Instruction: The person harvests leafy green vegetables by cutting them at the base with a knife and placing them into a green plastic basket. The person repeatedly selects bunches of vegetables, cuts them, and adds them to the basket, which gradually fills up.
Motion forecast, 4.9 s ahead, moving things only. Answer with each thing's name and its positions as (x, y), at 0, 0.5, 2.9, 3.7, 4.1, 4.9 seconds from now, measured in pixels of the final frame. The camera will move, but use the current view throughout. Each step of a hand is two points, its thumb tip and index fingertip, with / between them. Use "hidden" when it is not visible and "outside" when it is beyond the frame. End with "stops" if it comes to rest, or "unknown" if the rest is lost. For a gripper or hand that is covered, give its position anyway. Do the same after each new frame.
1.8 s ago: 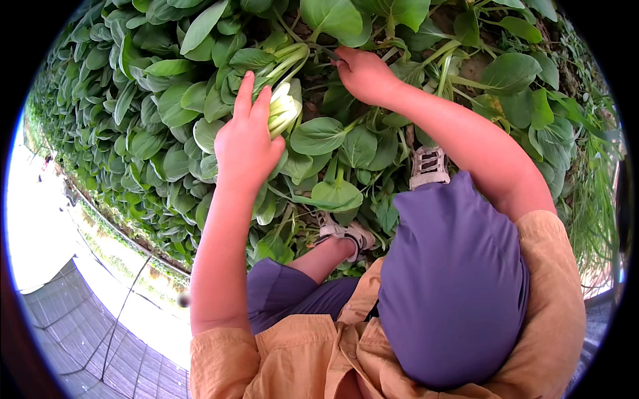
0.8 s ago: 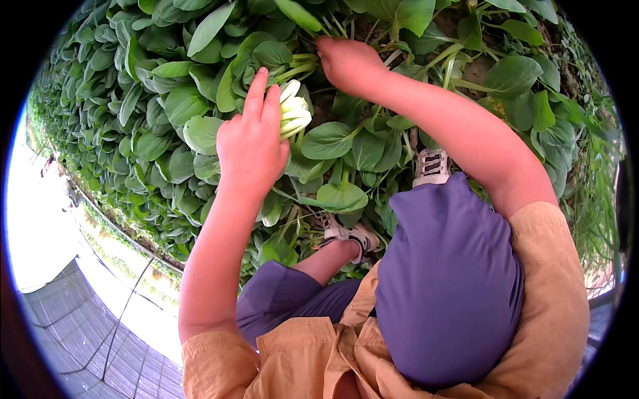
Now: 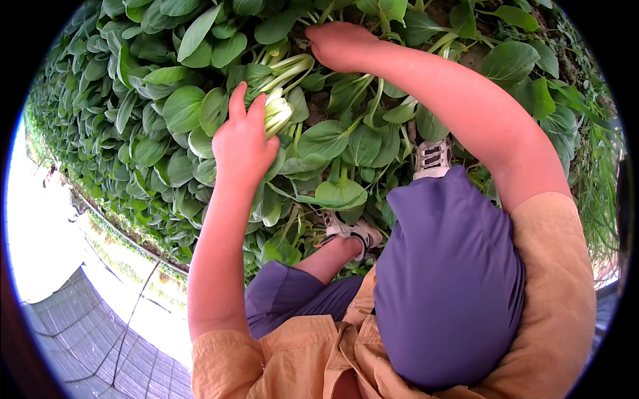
small knife with wooden handle: (312, 38) (317, 40) (236, 339) (272, 356) (271, 340) (331, 348)
bunch of bok choy: (268, 118) (263, 131) (280, 321) (297, 345) (304, 333) (275, 291)
left hand: (265, 137)/(260, 98) (265, 151)/(256, 113) (253, 327)/(255, 321) (295, 359)/(268, 343) (302, 339)/(294, 332) (271, 302)/(278, 297)
right hand: (316, 44)/(316, 42) (305, 55)/(305, 49) (264, 354)/(253, 314) (286, 359)/(270, 342) (257, 337)/(256, 323) (286, 350)/(289, 323)

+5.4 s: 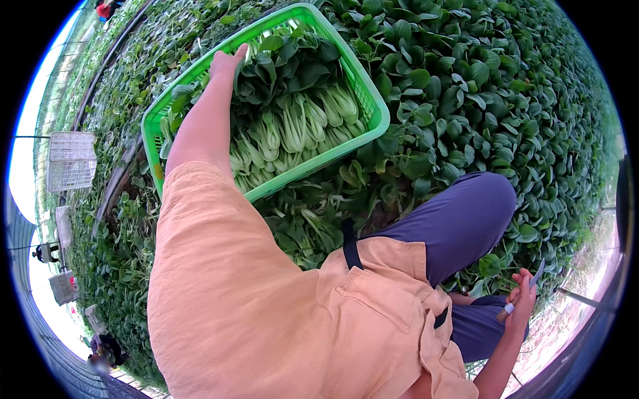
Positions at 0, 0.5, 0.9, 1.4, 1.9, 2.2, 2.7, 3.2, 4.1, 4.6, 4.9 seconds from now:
small knife with wooden handle: (523, 292) (519, 296) (523, 326) (506, 361) (502, 263) (499, 257) (494, 247) (489, 238) (501, 250) (504, 262) (512, 283)
bunch of bok choy: (275, 58) (297, 56) (283, 43) hidden hidden hidden hidden hidden hidden hidden hidden
bunch of bok choy: hidden hidden hidden hidden hidden hidden (493, 228) (493, 228) (505, 237) (508, 243) (508, 264)
left hand: (247, 46)/(222, 52) (293, 60)/(289, 40) (281, 63)/(271, 39) (267, 56)/(250, 39) (516, 218)/(523, 216) (510, 266)/(514, 264) (486, 230)/(493, 234) (483, 225)/(491, 230) (504, 231)/(509, 232) (522, 232)/(519, 235) (507, 248)/(507, 249)
right hand: (529, 277)/(525, 271) (522, 282)/(518, 277) (532, 313)/(528, 306) (515, 352)/(511, 349) (497, 274)/(497, 267) (481, 264)/(481, 259) (489, 255)/(489, 250) (488, 246)/(486, 242) (498, 252)/(495, 248) (511, 258)/(505, 256) (516, 278)/(510, 275)

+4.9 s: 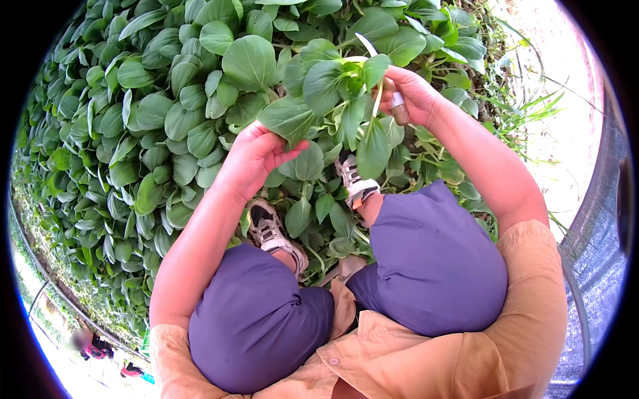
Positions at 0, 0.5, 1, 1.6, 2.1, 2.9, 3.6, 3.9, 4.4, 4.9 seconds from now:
small knife with wooden handle: (385, 76) (387, 106) (327, 102) (322, 107) (301, 65) (290, 87) (279, 86) hidden hidden hidden
bunch of bok choy: (334, 88) (356, 80) (302, 153) (258, 127) (245, 155) (222, 130) (236, 117) (231, 133) (241, 139) (246, 138)
left hand: (280, 136)/(290, 119) (267, 123)/(283, 108) (306, 143)/(312, 125) (268, 142)/(265, 100) (236, 167)/(241, 128) (216, 137)/(220, 110) (227, 109)/(234, 84) (217, 127)/(225, 100) (223, 132)/(228, 107) (226, 131)/(228, 108)
right hand: (374, 67)/(364, 78) (374, 69)/(363, 80) (314, 118)/(305, 107) (331, 122)/(321, 105) (309, 78)/(303, 69) (311, 96)/(303, 90) (305, 107)/(301, 97) (275, 87)/(275, 83) (284, 83)/(284, 80) (282, 83)/(282, 84)

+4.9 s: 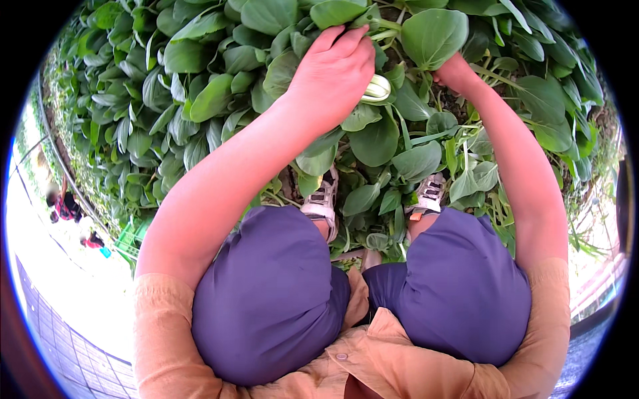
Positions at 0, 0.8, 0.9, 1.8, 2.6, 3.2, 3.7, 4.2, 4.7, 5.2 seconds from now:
small knife with wooden handle: hidden hidden (451, 53) hidden (497, 93) (550, 154) (539, 115) hidden hidden hidden
bunch of bok choy: (364, 94) (356, 99) (360, 104) (316, 66) (320, 23) (464, 136) (480, 162) (326, 37) (319, 40) (324, 50)
left hand: (350, 74)/(368, 51) (341, 84)/(377, 54) (346, 88)/(385, 57) (337, 80)/(345, 49) (356, 33)/(354, 5) (470, 171)/(499, 106) (454, 145)/(495, 118) (303, 38)/(329, 4) (297, 45)/(319, 11) (298, 49)/(327, 19)
right hand: (421, 59)/(417, 57) (428, 62)/(429, 56) (435, 54)/(433, 49) (375, 32)/(367, 13) (483, 98)/(479, 90) (542, 155)/(520, 127) (531, 113)/(515, 94) (414, 40)/(408, 27) (390, 45)/(388, 29) (380, 36)/(372, 16)

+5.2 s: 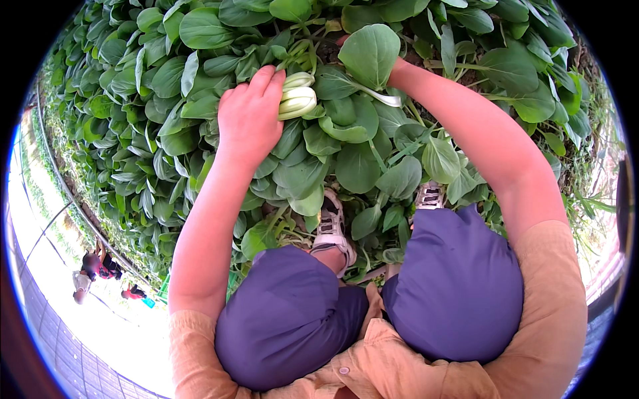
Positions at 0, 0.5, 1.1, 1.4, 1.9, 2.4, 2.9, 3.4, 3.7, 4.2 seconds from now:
small knife with wooden handle: hidden (356, 38) (416, 50) hidden hidden hidden (425, 54) (433, 60) (400, 64) hidden
bunch of bok choy: (288, 102) (320, 136) (263, 74) (299, 118) (300, 120) (295, 118) (235, 131) (274, 111) (204, 117) (309, 173)
left hand: (267, 108)/(280, 73) (302, 130)/(326, 97) (311, 68)/(292, 25) (274, 123)/(287, 96) (278, 131)/(287, 99) (278, 127)/(286, 96) (269, 160)/(279, 80) (291, 107)/(294, 55) (192, 113)/(230, 61) (294, 185)/(313, 143)
right hand: (340, 65)/(327, 48) (343, 36)/(340, 49) (374, 16)/(367, 27) (369, 64)/(362, 53) (346, 74)/(335, 62) (344, 82)/(343, 78) (416, 17)/(385, 16) (397, 32)/(384, 22) (375, 38)/(356, 30) (380, 113)/(382, 109)

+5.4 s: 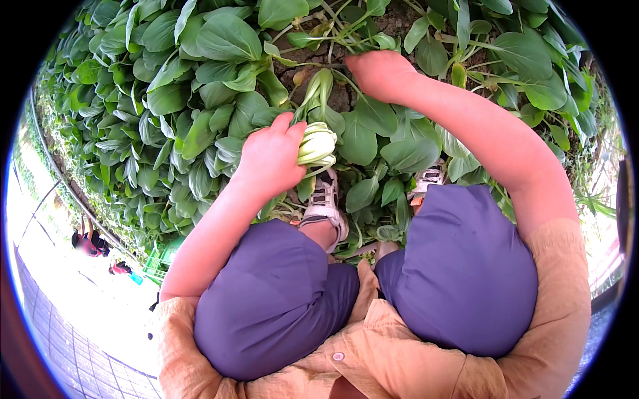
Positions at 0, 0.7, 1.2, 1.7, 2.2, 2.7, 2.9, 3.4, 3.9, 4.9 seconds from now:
small knife with wooden handle: hidden (367, 46) hidden outside outside outside (204, 398) (212, 386) (586, 126) hidden
bunch of bok choy: (308, 150) (266, 169) (158, 388) outside (246, 396) (258, 375) (267, 375) (281, 356) (199, 323) (191, 253)
left hand: (293, 164)/(301, 124) (265, 191)/(277, 130) outside/(116, 369) outside outside/(217, 395) (238, 392)/(237, 368) (241, 389)/(250, 369) (269, 369)/(271, 354) (197, 327)/(183, 318) (202, 249)/(200, 242)
right hand: (364, 72)/(359, 68) (355, 59)/(361, 62) unknown

